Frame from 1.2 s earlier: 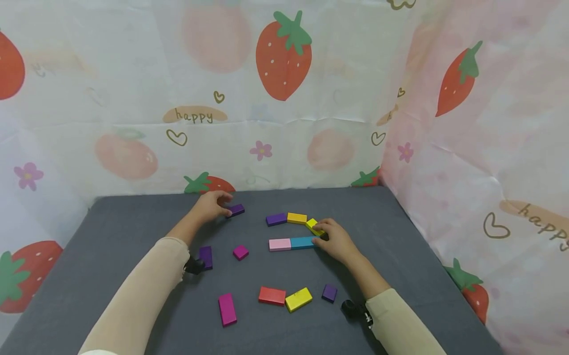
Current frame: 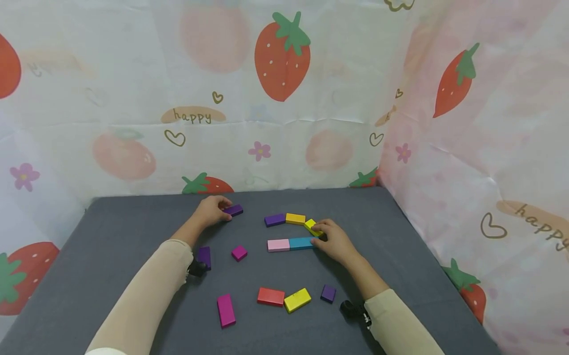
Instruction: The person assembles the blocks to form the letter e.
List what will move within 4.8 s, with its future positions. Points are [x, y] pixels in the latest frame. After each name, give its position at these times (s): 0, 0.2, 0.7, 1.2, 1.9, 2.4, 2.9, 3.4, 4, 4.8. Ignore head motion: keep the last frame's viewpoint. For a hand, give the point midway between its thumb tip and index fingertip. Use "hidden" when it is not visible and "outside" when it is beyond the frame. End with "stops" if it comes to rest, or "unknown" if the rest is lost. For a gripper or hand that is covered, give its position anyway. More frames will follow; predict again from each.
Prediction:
purple rectangular block: [233, 210] [233, 210] [233, 209] [234, 209] [244, 215] [252, 224] [256, 228] stops
left hand: [233, 208] [233, 208] [233, 207] [233, 207] [242, 214] [250, 222] [254, 226] stops

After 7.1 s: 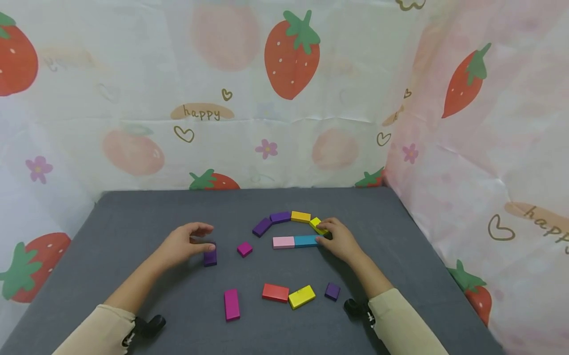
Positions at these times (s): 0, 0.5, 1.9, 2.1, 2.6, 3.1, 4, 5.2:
purple rectangular block: [210, 254] [210, 253] [221, 245] [227, 241] [244, 237] [256, 240] [256, 246] [257, 245]
left hand: [216, 233] [214, 243] [225, 240] [230, 236] [245, 232] [256, 235] [257, 241] [258, 240]

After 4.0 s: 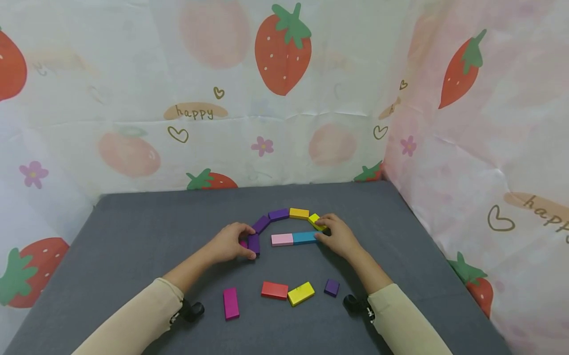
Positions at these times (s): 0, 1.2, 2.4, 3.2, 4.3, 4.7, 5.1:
left hand: [255, 239] [256, 239] [256, 238] [248, 238] [243, 242] stops

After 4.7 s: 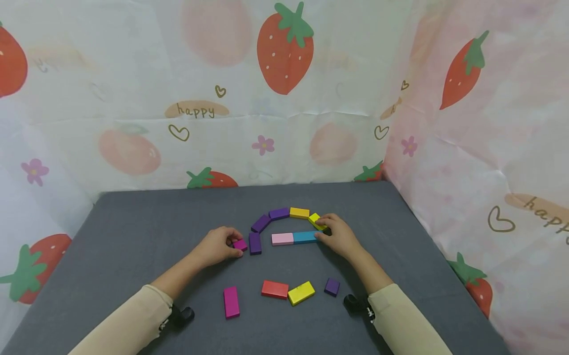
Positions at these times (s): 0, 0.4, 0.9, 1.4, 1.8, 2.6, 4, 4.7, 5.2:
small magenta square block: [240, 245] [239, 242] [242, 236] [253, 233] [262, 235] [266, 239] stops
left hand: [243, 242] [242, 240] [245, 233] [255, 230] [263, 232] [267, 235] [266, 233] [242, 227] [229, 247]

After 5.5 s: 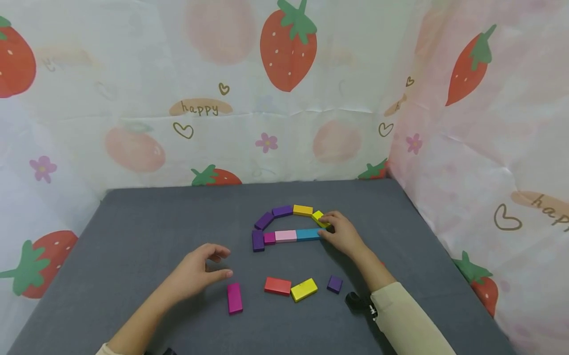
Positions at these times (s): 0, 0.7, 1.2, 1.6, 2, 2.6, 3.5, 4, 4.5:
long magenta block: [235, 299] [235, 299] [235, 299] [234, 298] [235, 295] [235, 285] [255, 261] [261, 260] [263, 261]
left hand: [232, 257] [237, 278] [235, 285] [236, 287] [236, 287] [237, 278] [255, 255] [260, 254] [262, 256]

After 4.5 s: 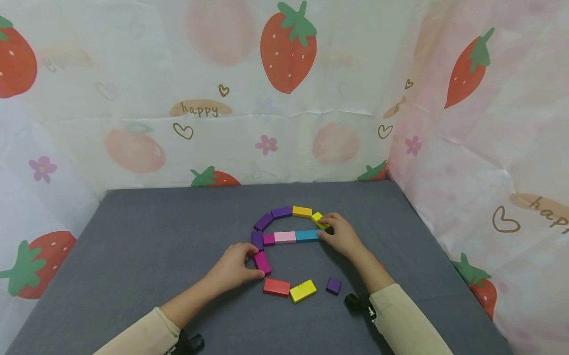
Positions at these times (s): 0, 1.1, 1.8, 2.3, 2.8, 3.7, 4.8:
left hand: [261, 257] [262, 258] [261, 258] [259, 254] [262, 242] stops

